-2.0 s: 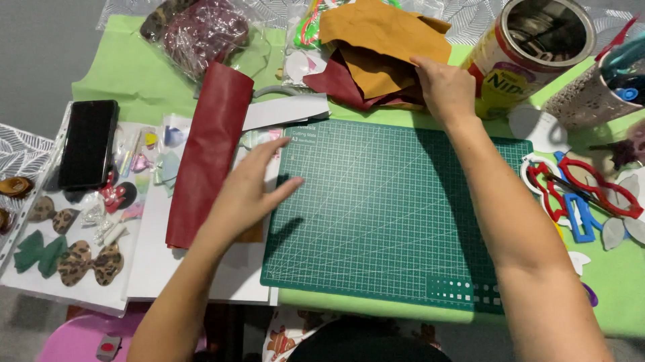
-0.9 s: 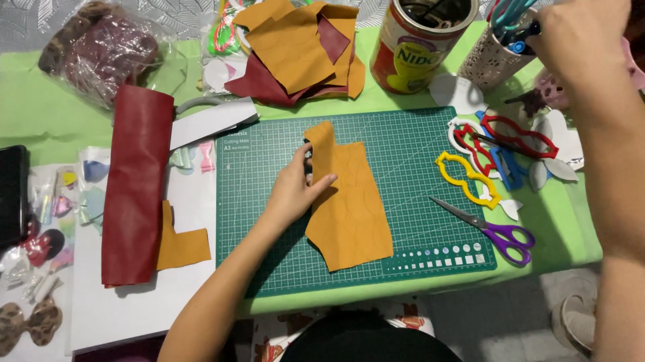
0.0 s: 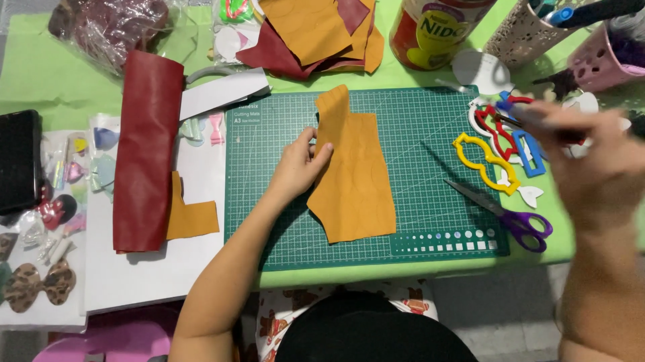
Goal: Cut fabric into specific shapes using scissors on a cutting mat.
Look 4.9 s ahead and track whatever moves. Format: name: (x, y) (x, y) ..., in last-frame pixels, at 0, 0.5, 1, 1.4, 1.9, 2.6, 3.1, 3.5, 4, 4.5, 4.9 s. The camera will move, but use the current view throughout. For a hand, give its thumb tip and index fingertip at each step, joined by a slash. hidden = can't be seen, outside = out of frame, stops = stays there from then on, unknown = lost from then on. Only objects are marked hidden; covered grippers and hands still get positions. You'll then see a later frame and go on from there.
large mustard fabric piece: (353, 173) (362, 162) (364, 155) (368, 158) (362, 166) (374, 162) (368, 147) stops
blue and grey scissors: (524, 113) (433, 177) (475, 168) (449, 137) (441, 145) (417, 95) (385, 73) (432, 236) (431, 228) (401, 220) (394, 214)
left hand: (330, 145)/(322, 150) (338, 139)/(339, 127) (348, 152)/(337, 106) (348, 157)/(339, 101) (335, 115)/(332, 78) (320, 187)/(330, 162) (354, 179)/(345, 164) (360, 174)/(369, 138) (372, 193)/(371, 159) (371, 183)/(360, 152) (367, 183)/(355, 154)
right hand: (530, 121)/(546, 109) (440, 200)/(446, 178) (435, 180)/(449, 159) (412, 152)/(428, 147) (401, 160)/(420, 156) (390, 120)/(401, 111) (366, 104)/(375, 90) (417, 265)/(420, 257) (414, 260)/(410, 249) (387, 247)/(392, 236) (378, 244)/(383, 235)

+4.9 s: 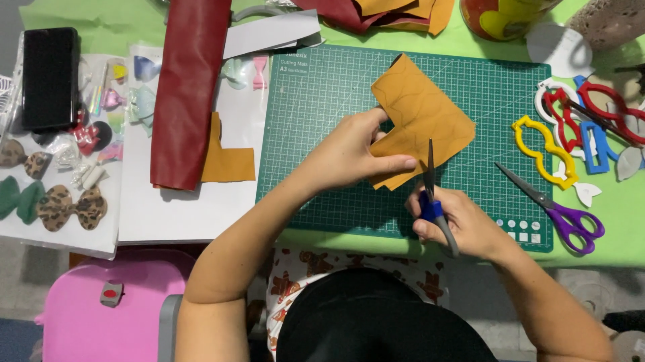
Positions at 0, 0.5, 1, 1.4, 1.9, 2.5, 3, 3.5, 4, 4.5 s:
large mustard fabric piece: (423, 121) (423, 121) (423, 121) (421, 122) (420, 128) (423, 134) (420, 133) (417, 133) (428, 145) (436, 161)
left hand: (413, 162)/(402, 129) (414, 165)/(402, 130) (410, 167)/(398, 133) (408, 166)/(396, 136) (406, 174)/(391, 144) (407, 181)/(395, 147) (404, 175)/(396, 114) (404, 180)/(397, 114) (403, 174)/(423, 136) (405, 183)/(431, 140)
right hand: (408, 227)/(413, 219) (409, 225)/(413, 219) (407, 229)/(414, 225) (411, 232)/(417, 226) (415, 236)/(424, 232) (415, 237)/(424, 233) (414, 235)/(425, 232) (410, 232)/(422, 231) (414, 237)/(424, 235) (416, 237)/(429, 235)

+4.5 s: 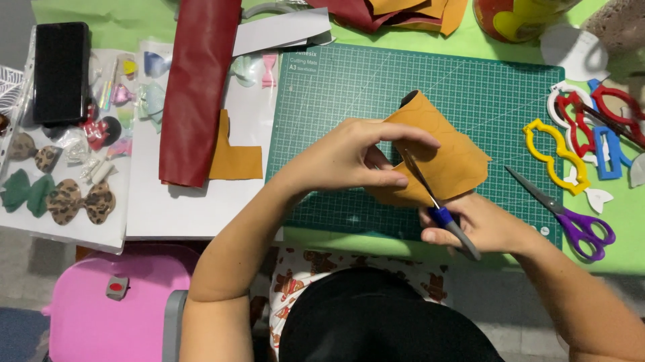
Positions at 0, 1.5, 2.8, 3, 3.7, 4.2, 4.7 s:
large mustard fabric piece: (445, 159) (452, 175) (404, 119) stops
blue and grey scissors: (437, 208) (441, 213) (446, 227) (469, 172) (493, 163) (498, 154) (423, 218)
small mustard fabric piece with drawn lines: hidden (402, 213) (334, 160) (401, 197) (419, 139) (411, 141) (405, 148)
left hand: (412, 181)/(439, 138) (408, 202)/(444, 147) (340, 172)/(359, 108) (412, 186)/(421, 121) (430, 159)/(428, 144) (429, 156)/(418, 158) (423, 161)/(413, 164)
right hand: (421, 237)/(434, 235) (421, 254)/(419, 216) (430, 253)/(435, 230) (425, 191)/(449, 185) (441, 148)/(471, 166) (447, 151)/(472, 161) (397, 247)/(401, 224)

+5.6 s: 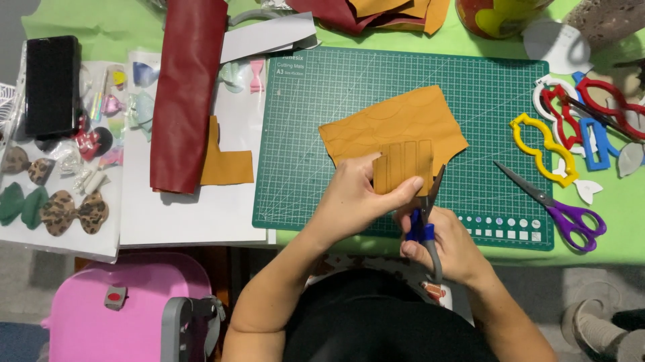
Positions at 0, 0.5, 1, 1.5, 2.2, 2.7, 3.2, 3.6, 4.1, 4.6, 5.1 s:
blue and grey scissors: (423, 221) (425, 223) (427, 222) (428, 221) (430, 223) (430, 220) (432, 220) (430, 220) (433, 219) stops
small mustard fabric piece with drawn lines: (403, 166) (404, 169) (404, 171) (409, 174) (411, 176) (413, 178) (413, 181) (412, 183) (415, 189) stops
left hand: (419, 183)/(407, 188) (422, 185)/(412, 187) (422, 187)/(411, 190) (430, 175)/(423, 173) (432, 180)/(425, 172) (433, 176)/(428, 178) (431, 182)/(425, 183) (428, 179)/(425, 176) (430, 187)/(428, 182) stops
right hand: (396, 250)/(403, 234) (397, 248)/(406, 239) (395, 245)/(405, 243) (396, 245)/(406, 237) (398, 240)/(410, 239) (398, 240)/(408, 234) (398, 235)/(410, 236) (398, 238)/(410, 236) (401, 232)/(415, 235) (402, 233)/(415, 233) (407, 223)/(420, 231)

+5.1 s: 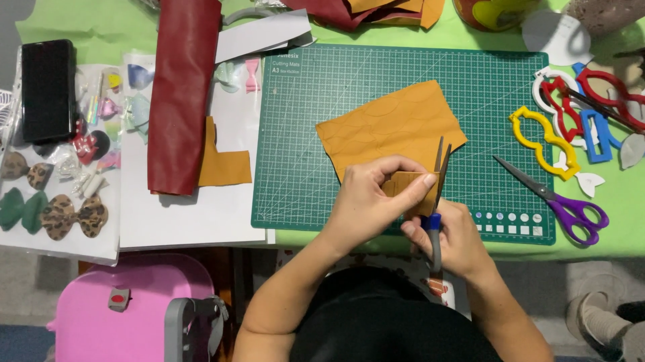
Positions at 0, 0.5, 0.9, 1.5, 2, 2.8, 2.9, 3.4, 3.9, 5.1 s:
blue and grey scissors: (433, 211) (484, 158) (462, 157) (489, 150) (481, 184) (432, 207) (432, 207) (435, 210) stops
small mustard fabric piece with drawn lines: (411, 189) (409, 171) (423, 145) (448, 128) (441, 119) (451, 141) (452, 141) (455, 143) (457, 143) (457, 151)
left hand: (424, 183)/(426, 181) (424, 154)/(417, 138) (426, 146)/(404, 105) (426, 150)/(424, 147) (419, 146)/(419, 142) (426, 165)/(425, 165) (426, 166)/(425, 166) (429, 169)/(426, 169) stops
right hand: (405, 221)/(418, 229) (441, 166)/(442, 160) (422, 177)/(427, 173) (446, 151)/(445, 152) (453, 201)/(442, 198) (405, 230)/(412, 224) (405, 229)/(412, 225) (406, 228)/(417, 228) stops

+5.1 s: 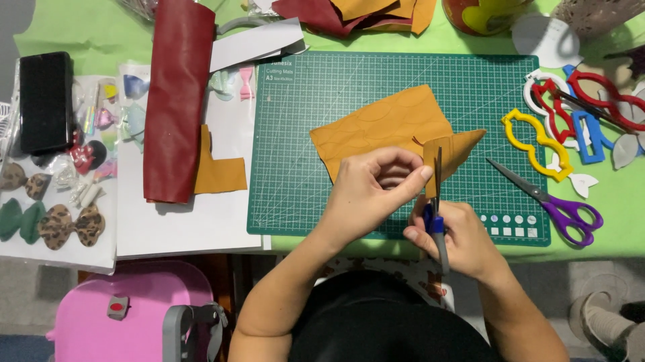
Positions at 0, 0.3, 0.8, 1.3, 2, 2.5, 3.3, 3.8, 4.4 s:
blue and grey scissors: (435, 214) (435, 214) (436, 210) (436, 211) (438, 209) (438, 206) (415, 199) (401, 187) (468, 127)
small mustard fabric piece with drawn lines: (450, 156) (448, 158) (448, 161) (448, 162) (449, 166) (449, 168) (421, 168) (395, 157) (427, 137)
left hand: (425, 173)/(424, 172) (425, 166)/(423, 165) (426, 172)/(424, 170) (427, 165)/(427, 163) (431, 171)/(430, 170) (428, 169)/(430, 170) (402, 171)/(403, 170) (372, 153)/(372, 151) (413, 151)/(420, 128)
right hand: (404, 228)/(416, 230) (403, 232)/(415, 232) (403, 228)/(417, 229) (405, 229)/(417, 232) (404, 223)/(418, 227) (403, 223)/(422, 228) (391, 215)/(407, 223) (383, 208)/(398, 218) (432, 143)/(440, 126)

